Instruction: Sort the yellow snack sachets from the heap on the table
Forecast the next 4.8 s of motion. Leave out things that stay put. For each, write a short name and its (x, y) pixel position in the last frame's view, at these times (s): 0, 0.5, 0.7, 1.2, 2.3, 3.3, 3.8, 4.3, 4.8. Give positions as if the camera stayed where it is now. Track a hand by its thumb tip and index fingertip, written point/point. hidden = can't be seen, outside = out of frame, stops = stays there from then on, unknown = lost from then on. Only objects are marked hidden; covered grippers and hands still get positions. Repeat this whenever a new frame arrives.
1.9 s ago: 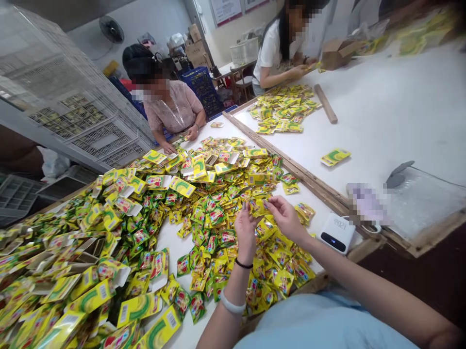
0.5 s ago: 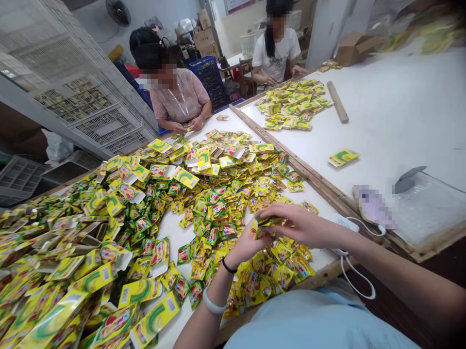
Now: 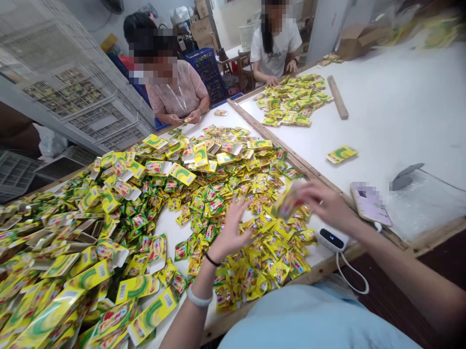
yellow snack box: (288, 202) (317, 142) stops
yellow snack box: hidden hidden hidden hidden (179, 180) (255, 227) (265, 245) (332, 148) (332, 148)
bunch of snack sachets: hidden (268, 193) (263, 199) (243, 212) (274, 215) (261, 224) hidden hidden hidden
bunch of snack sachets: hidden hidden hidden hidden hidden hidden hidden (275, 188) (243, 204)
left hand: (249, 231)/(250, 202) (218, 219)/(222, 213) (220, 213)/(223, 211) (233, 206)/(236, 204) (194, 189)/(170, 177) (274, 245)/(268, 234) (282, 268)/(278, 242) (220, 229)/(218, 215) (225, 219)/(229, 217)
right hand: (302, 196)/(297, 200) (268, 197)/(265, 196) (264, 204)/(266, 198) (247, 219)/(245, 211) (277, 222)/(279, 220) (255, 230)/(253, 233) (269, 251)/(270, 262) (277, 189)/(279, 182) (249, 209)/(255, 209)

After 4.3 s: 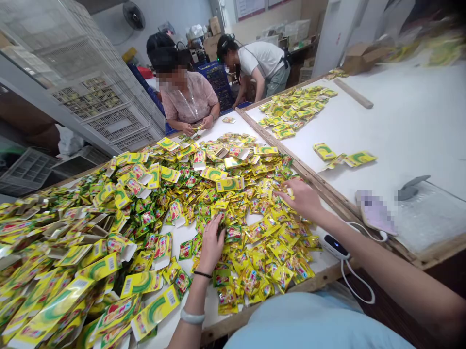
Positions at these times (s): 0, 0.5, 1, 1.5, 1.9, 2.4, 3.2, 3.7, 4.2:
yellow snack box: (230, 184) (230, 184) (230, 184) (227, 191) (256, 225) (263, 238) (274, 255) (318, 172) (362, 117)
bunch of snack sachets: (280, 192) (250, 204) (269, 215) (285, 199) (260, 217) hidden hidden hidden hidden
left hand: (226, 229)/(224, 215) (232, 219)/(235, 217) (251, 202)/(256, 194) (245, 198)/(238, 184) (271, 239)/(266, 237) unknown
right hand: (282, 192)/(285, 186) (256, 210)/(261, 210) (277, 223)/(272, 223) (284, 208)/(279, 201) (267, 219)/(255, 219) (277, 225)/(273, 221) (272, 236)/(277, 243) (313, 188)/(312, 188) (254, 234)/(257, 226)

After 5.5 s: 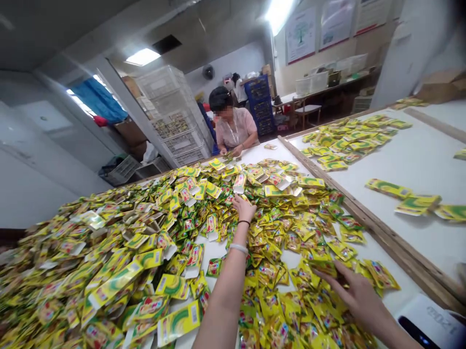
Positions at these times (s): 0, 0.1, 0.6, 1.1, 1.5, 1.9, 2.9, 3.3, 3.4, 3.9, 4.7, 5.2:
yellow snack box: (240, 199) (242, 207) (281, 258) (289, 285) (308, 315) (420, 229) stops
yellow snack box: (239, 182) (239, 182) (239, 182) (239, 182) (239, 182) (239, 182) (240, 182) (248, 191) (280, 245) (271, 256) (301, 298) (387, 233)
bunch of snack sachets: (322, 264) (324, 267) (292, 236) (294, 273) hidden hidden hidden hidden hidden hidden hidden hidden
bunch of snack sachets: hidden hidden hidden hidden hidden (375, 272) (313, 250) (325, 253) (309, 252) (315, 256) (303, 285) hidden
left hand: (255, 205)/(241, 195) (250, 210)/(242, 203) (296, 278)/(293, 272) (308, 313)/(305, 289) (313, 320)/(301, 269) (242, 273)/(245, 261) (259, 193)/(249, 185) (250, 203)/(245, 188) (266, 250)/(275, 226) (281, 255)/(285, 246) (322, 338)/(322, 319) (261, 273)/(253, 248)
right hand: (323, 275)/(326, 278) (323, 273)/(331, 280) (291, 246)/(288, 239) (311, 283)/(305, 280) (322, 293)/(320, 300) (379, 275)/(392, 267) (310, 257)/(316, 261) (322, 261)/(315, 253) (310, 261)/(303, 255) (316, 268)/(310, 260) (318, 301)/(317, 307) (374, 238)/(377, 227)

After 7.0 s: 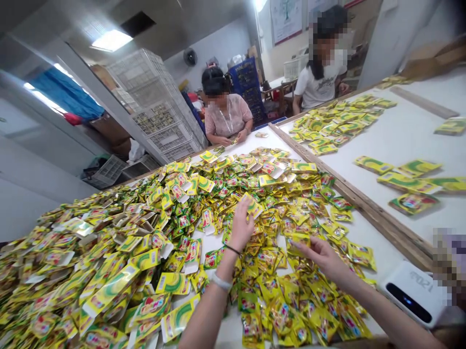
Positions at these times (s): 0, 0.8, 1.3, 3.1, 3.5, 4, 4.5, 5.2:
yellow snack box: (252, 206) (281, 243) (289, 268) (384, 167) stops
yellow snack box: hidden hidden hidden hidden (209, 222) (209, 222) (227, 217) (248, 239)
bunch of snack sachets: (299, 239) (293, 225) (295, 258) hidden hidden hidden hidden hidden
bunch of snack sachets: hidden hidden hidden (346, 239) (271, 251) (285, 264) (303, 253) (307, 245)
left hand: (254, 216)/(256, 201) (302, 259)/(293, 256) (309, 299)/(301, 284) (234, 247)/(231, 235) (261, 255)/(264, 247) (263, 250)/(263, 243) (231, 230)/(222, 211) unknown
right hand: (296, 247)/(303, 253) (297, 234)/(292, 224) (311, 263)/(309, 265) (349, 245)/(347, 243) (285, 257)/(288, 259) (290, 276)/(295, 278) (301, 260)/(293, 248) (305, 250)/(301, 242)

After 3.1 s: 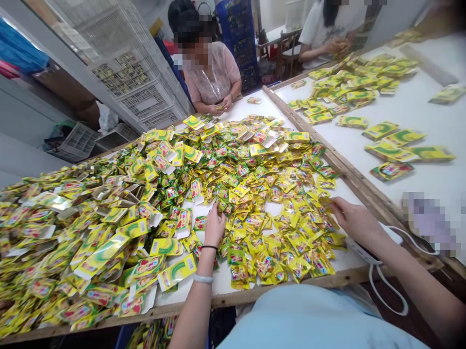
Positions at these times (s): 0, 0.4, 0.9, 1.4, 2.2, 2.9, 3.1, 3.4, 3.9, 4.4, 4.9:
yellow snack box: hidden (196, 192) (196, 192) (215, 186) (237, 206) (272, 237) (280, 244) (333, 170) (351, 127) stops
bunch of snack sachets: (327, 203) (258, 215) (270, 226) (288, 215) (293, 207) (280, 229) hidden hidden hidden hidden hidden
bunch of snack sachets: hidden hidden hidden hidden hidden hidden hidden hidden (302, 195) (261, 217) (282, 218)
left hand: (223, 214)/(219, 203) (248, 219)/(251, 212) (251, 215)/(251, 209) (219, 198)/(210, 180) unknown
right hand: (328, 207)/(327, 206) (271, 219)/(273, 221) (274, 234)/(278, 236) (286, 221)/(279, 212) (291, 212)/(288, 205) (292, 234)/(284, 234) (289, 252)/(288, 262) (340, 187)/(338, 178) (301, 202)/(296, 200) (269, 219)/(265, 209) (281, 221)/(280, 225)

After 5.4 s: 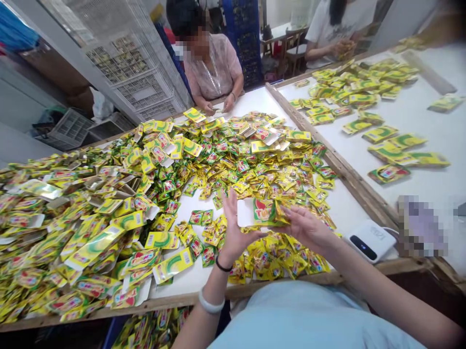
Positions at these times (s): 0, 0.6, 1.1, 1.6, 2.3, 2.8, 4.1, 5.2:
yellow snack box: (261, 212) (266, 226) (274, 238) (369, 158) stops
yellow snack box: hidden hidden hidden hidden hidden hidden (255, 221) (274, 246)
left hand: (264, 229)/(228, 194) (286, 240)/(281, 230) (291, 263)/(278, 215) (211, 218)/(205, 210) (250, 213)/(261, 213) (271, 236)/(265, 214) (252, 231)/(237, 208) (293, 277)/(285, 226)
right hand: (283, 214)/(275, 216) (278, 224)/(269, 224) (282, 249)/(277, 254) (329, 197)/(339, 189) (270, 217)/(274, 224) (268, 228)/(261, 208) (276, 241)/(263, 235) (282, 256)/(275, 263)

